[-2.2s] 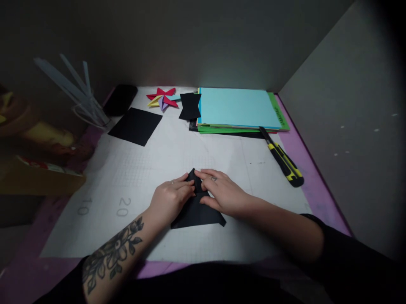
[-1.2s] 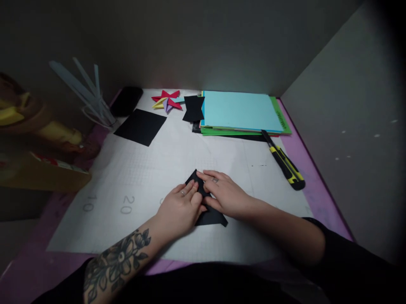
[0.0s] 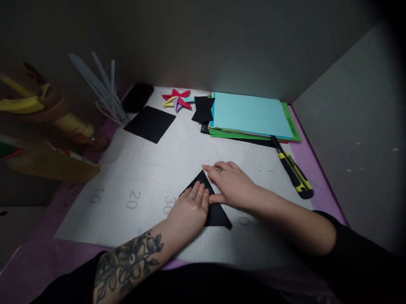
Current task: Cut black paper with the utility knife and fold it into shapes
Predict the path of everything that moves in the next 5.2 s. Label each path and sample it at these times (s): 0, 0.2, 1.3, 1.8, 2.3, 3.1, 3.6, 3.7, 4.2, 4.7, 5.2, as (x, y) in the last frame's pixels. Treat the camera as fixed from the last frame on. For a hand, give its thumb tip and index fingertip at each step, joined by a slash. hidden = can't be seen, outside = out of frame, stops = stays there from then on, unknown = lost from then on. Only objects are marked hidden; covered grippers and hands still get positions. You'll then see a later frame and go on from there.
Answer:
folded black paper triangle: (212, 211) (212, 211) (216, 210) (214, 210) (215, 212) (214, 207) (202, 210) (201, 210) (206, 213) (206, 205) (208, 208)
left hand: (203, 204)/(207, 192) (204, 203)/(208, 192) (224, 220)/(209, 191) (225, 225)/(208, 193) (224, 225)/(208, 195) (223, 223)/(208, 192) (200, 189)/(194, 173) (201, 188)/(196, 172) (205, 188)/(195, 178) (205, 178)/(198, 166) (215, 191)/(206, 190)
right hand: (206, 201)/(203, 172) (208, 201)/(204, 172) (209, 197)/(192, 188) (202, 193)/(192, 196) (197, 194)/(183, 204) (210, 178)/(200, 167) (207, 186)/(207, 178) (207, 186)/(208, 179) (205, 189)/(205, 184) (208, 181)/(215, 166) (211, 174)/(216, 178)

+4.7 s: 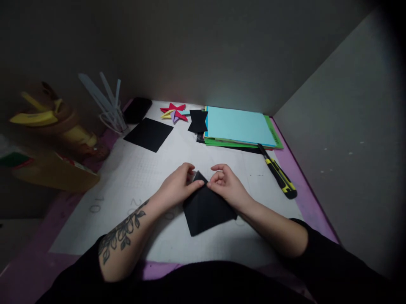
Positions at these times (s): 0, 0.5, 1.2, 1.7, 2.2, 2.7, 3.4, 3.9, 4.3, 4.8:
folded black paper triangle: (206, 208) (207, 209) (203, 220) (201, 155) (201, 168) (196, 182) (196, 180) (197, 174) (200, 176) (215, 167)
left hand: (203, 182)/(196, 172) (213, 193)/(205, 193) (216, 205)/(201, 207) (168, 145)/(182, 148) (192, 171)/(195, 169) (189, 182)/(202, 179) (194, 181)/(203, 173) (197, 188)/(202, 183) (197, 183)/(199, 179) (204, 170)/(205, 170)
right hand: (207, 184)/(212, 172) (209, 178)/(214, 182) (210, 181)/(213, 182) (233, 157)/(237, 159) (223, 167)/(224, 164) (210, 179)/(207, 179) (206, 173)/(208, 174) (219, 167)/(216, 167) (214, 175)/(214, 175) (229, 169)/(234, 161)

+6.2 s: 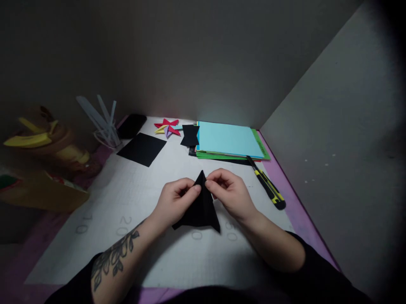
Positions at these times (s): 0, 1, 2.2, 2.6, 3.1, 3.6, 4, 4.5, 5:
folded black paper triangle: (199, 209) (201, 213) (207, 221) (203, 223) (206, 234) (200, 224) (200, 220) (202, 216) (209, 211)
left hand: (200, 187)/(195, 198) (205, 189)/(202, 200) (205, 194)/(197, 194) (204, 193)/(196, 200) (200, 191)/(198, 192) (200, 186)/(197, 192) (201, 189)/(197, 192) (200, 190)/(196, 192) (200, 190)/(202, 181)
right hand: (205, 181)/(208, 183) (204, 181)/(208, 185) (203, 184)/(209, 188) (203, 187)/(207, 190) (201, 195)/(203, 198) (200, 189)/(204, 192) (201, 188)/(205, 190) (201, 192)/(207, 194) (203, 188)/(209, 192)

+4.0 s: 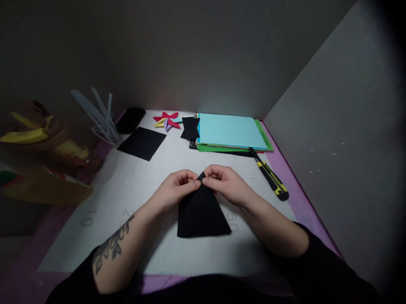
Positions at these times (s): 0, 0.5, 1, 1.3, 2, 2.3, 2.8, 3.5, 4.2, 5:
folded black paper triangle: (201, 212) (203, 208) (209, 203) (209, 204) (209, 204) (207, 203) (210, 200) (208, 192) (203, 209) (199, 212)
left hand: (201, 182)/(198, 184) (201, 183)/(196, 184) (200, 182)/(202, 173) (203, 183)/(204, 173) (208, 188)/(206, 174) (206, 186)/(205, 171) (205, 187)/(193, 159) (190, 172)/(190, 165) (199, 177)/(198, 177) (201, 181)/(197, 181)
right hand: (201, 181)/(206, 182) (202, 184)/(208, 186) (204, 180)/(210, 184) (204, 181)/(209, 184) (203, 179)/(207, 183) (201, 178)/(206, 182) (204, 174)/(210, 178) (208, 169)/(215, 172) (198, 186)/(204, 188) (197, 189)/(202, 193)

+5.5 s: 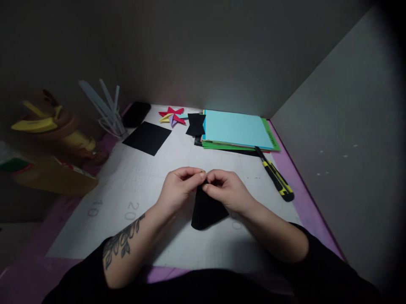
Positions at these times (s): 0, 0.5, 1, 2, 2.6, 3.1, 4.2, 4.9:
folded black paper triangle: (207, 209) (209, 213) (215, 232) (212, 214) (209, 212) (212, 214) (208, 208) (211, 194)
left hand: (206, 173)/(203, 174) (204, 169)/(206, 172) (205, 179)/(205, 181) (205, 176)/(209, 178) (205, 175)/(208, 178) (206, 177)/(207, 180) (196, 162)/(200, 169) (213, 182)/(213, 181)
right hand: (202, 188)/(208, 192) (205, 186)/(210, 188) (205, 200)/(211, 197) (206, 188)/(212, 191) (204, 188)/(212, 192) (206, 190)/(213, 193) (204, 183)/(211, 186) (211, 171)/(218, 176)

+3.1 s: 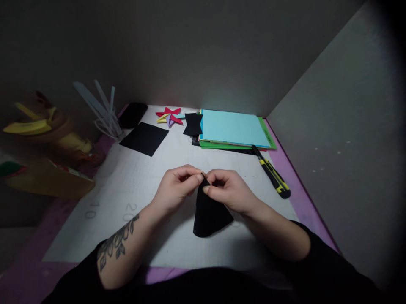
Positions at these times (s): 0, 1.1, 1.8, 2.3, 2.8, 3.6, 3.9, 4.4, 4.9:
folded black paper triangle: (209, 213) (205, 207) (209, 193) (209, 194) (209, 195) (211, 209) stops
left hand: (203, 176)/(204, 179) (193, 162)/(198, 168) (210, 181)/(210, 180) (210, 181)/(209, 180) (211, 182)/(209, 179) (201, 174)/(203, 173) (203, 181)/(207, 179) (202, 183)/(205, 175) (204, 182)/(204, 169)
right hand: (204, 189)/(210, 192) (202, 182)/(209, 185) (208, 170)/(215, 175) (207, 171)/(213, 175) (206, 172)/(211, 176) (202, 184)/(211, 185) (202, 191)/(210, 189) stops

